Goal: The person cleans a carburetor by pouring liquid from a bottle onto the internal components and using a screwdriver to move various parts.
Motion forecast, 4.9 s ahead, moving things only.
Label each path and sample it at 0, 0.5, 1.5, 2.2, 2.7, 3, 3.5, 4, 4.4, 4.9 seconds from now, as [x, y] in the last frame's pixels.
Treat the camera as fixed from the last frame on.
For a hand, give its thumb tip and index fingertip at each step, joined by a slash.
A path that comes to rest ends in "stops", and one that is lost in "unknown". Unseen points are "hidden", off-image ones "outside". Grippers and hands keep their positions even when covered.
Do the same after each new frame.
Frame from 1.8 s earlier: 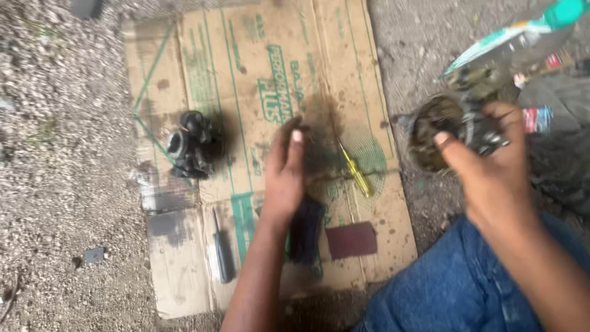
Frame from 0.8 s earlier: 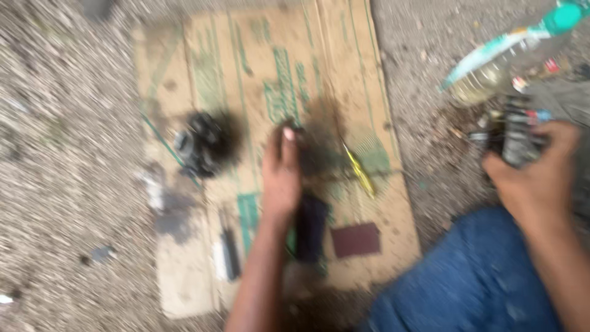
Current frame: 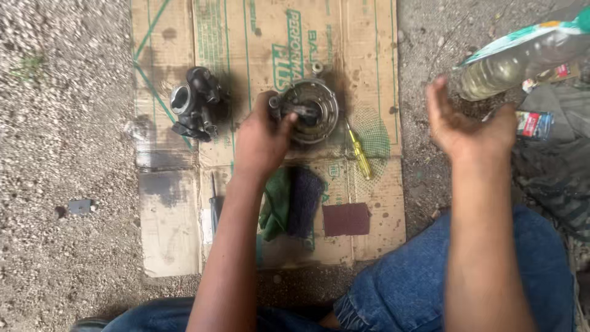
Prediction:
round metal carburetor housing: [309, 111] [307, 118] [319, 121] [327, 121] [321, 121] [324, 123] [322, 121] [322, 122] [328, 125] [311, 113]
clear plastic bottle with green cap: [524, 61] [524, 50] [380, 51] [392, 51] [390, 53] [383, 55] [389, 60] [391, 64] [393, 68] [387, 63]
left hand: [291, 114]/[273, 95] [282, 120]/[271, 105] [299, 129]/[294, 101] [302, 128]/[307, 107] [295, 127]/[302, 114] [295, 126]/[317, 103] [303, 133]/[302, 104] [313, 137]/[303, 101] [339, 160]/[321, 121] [319, 157]/[296, 114]
right hand: [507, 101]/[454, 94] [554, 56]/[495, 46] [378, 72]/[441, 24] [365, 77]/[433, 32] [363, 71]/[439, 35] [365, 79]/[434, 36] [369, 77]/[441, 36] [360, 74]/[425, 31] [366, 73]/[417, 29] [351, 83]/[421, 34]

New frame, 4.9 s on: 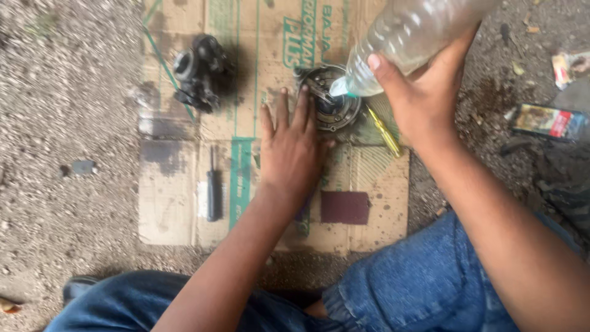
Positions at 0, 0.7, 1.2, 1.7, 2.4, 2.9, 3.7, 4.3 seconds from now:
clear plastic bottle with green cap: [419, 32] [426, 27] [418, 28] [398, 31] [410, 23] [412, 33] [401, 36] [424, 28]
left hand: [334, 145]/[313, 97] [323, 132]/[315, 118] [322, 126]/[310, 107] [325, 130]/[316, 93] [323, 131]/[306, 87] [311, 124]/[301, 93] [294, 118]/[287, 106] [309, 134]/[317, 103]
right hand: [376, 63]/[465, 8] [384, 66]/[467, 13] [382, 63]/[462, 5] [370, 52]/outside [380, 50]/[458, 0] [385, 43]/[446, 1] [392, 71]/[457, 26] [413, 64]/[479, 13]

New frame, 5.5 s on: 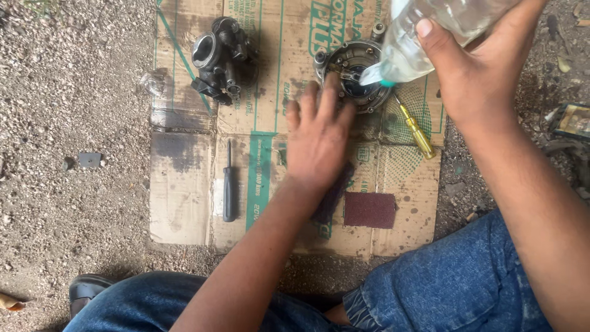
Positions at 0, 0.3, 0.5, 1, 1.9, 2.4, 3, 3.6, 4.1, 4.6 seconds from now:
round metal carburetor housing: [359, 77] [356, 77] [356, 76] [357, 79] [346, 74] [348, 77] [357, 89] [359, 97] [358, 104] [362, 103]
clear plastic bottle with green cap: [447, 20] [443, 21] [457, 15] [472, 8] [477, 3] [467, 9] [477, 3] [472, 2] [467, 6] [461, 9]
left hand: [335, 127]/[353, 100] [344, 132]/[361, 102] [336, 122]/[345, 97] [336, 128]/[345, 97] [323, 91]/[311, 66] [324, 94]/[312, 68] [329, 100]/[317, 88] [329, 103]/[320, 86] [327, 114]/[342, 88] [337, 113]/[375, 87]
right hand: [434, 48]/outside [423, 54]/outside [441, 49]/outside [453, 48]/outside [443, 51]/outside [449, 49]/outside [446, 50]/outside [437, 48]/outside [423, 49]/outside [435, 45]/outside

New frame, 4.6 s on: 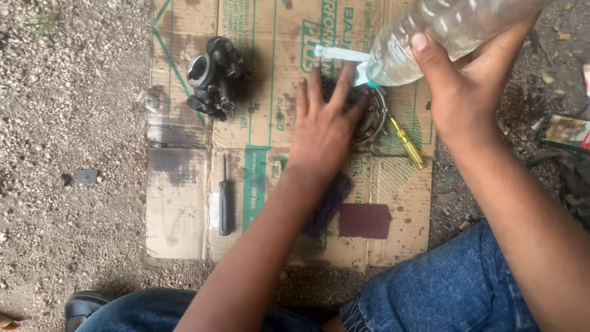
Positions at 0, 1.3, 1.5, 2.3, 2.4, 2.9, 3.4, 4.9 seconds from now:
round metal carburetor housing: [359, 113] [357, 99] [356, 100] [353, 101] [351, 100] [349, 95] stops
left hand: [334, 122]/[371, 97] [371, 141]/[369, 128] [369, 141]/[360, 127] [356, 142]/[352, 120] [357, 138]/[342, 112] [352, 134]/[330, 78] [338, 132]/[345, 100] [333, 131]/[347, 88]
right hand: [428, 57]/outside [424, 60]/outside [427, 59]/outside [413, 60]/outside [414, 62]/outside [423, 57]/[520, 1] [420, 58]/[517, 1] [416, 56]/outside

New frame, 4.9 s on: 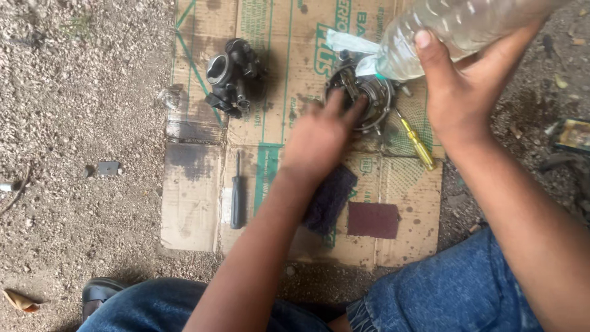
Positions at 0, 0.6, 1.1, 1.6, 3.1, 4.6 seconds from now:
left hand: [344, 133]/[359, 91] [361, 139]/[342, 77] [363, 140]/[346, 75] [361, 137]/[338, 84] [341, 130]/[346, 117] [345, 133]/[346, 114]
right hand: [429, 60]/[531, 5] [428, 65]/[524, 12] [429, 54]/[527, 12] [423, 61]/[516, 10] [449, 61]/[555, 9] [437, 49]/[529, 3]

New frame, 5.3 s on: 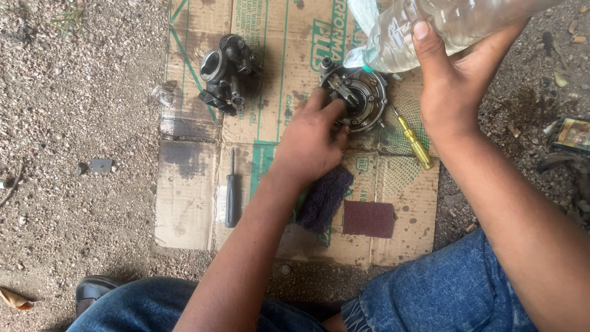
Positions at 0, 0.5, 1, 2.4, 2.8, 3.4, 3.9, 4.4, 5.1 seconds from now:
clear plastic bottle with green cap: [456, 18] [455, 18] [454, 18] [457, 18] [461, 20] [438, 26] [477, 14] [462, 25] [443, 29]
left hand: [342, 130]/[343, 113] [342, 130]/[343, 112] [342, 131]/[343, 112] [342, 130]/[344, 113] [331, 116]/[337, 111] [327, 118]/[315, 116] [311, 124]/[300, 115] [324, 115]/[312, 111] [326, 115]/[313, 111]
right hand: [428, 56]/[517, 6] [426, 51]/[513, 5] [426, 54]/[514, 7] [433, 57]/[523, 9] [433, 52]/[525, 8] [419, 46]/outside [426, 41]/outside [411, 65]/[492, 8] [391, 65]/[463, 6]

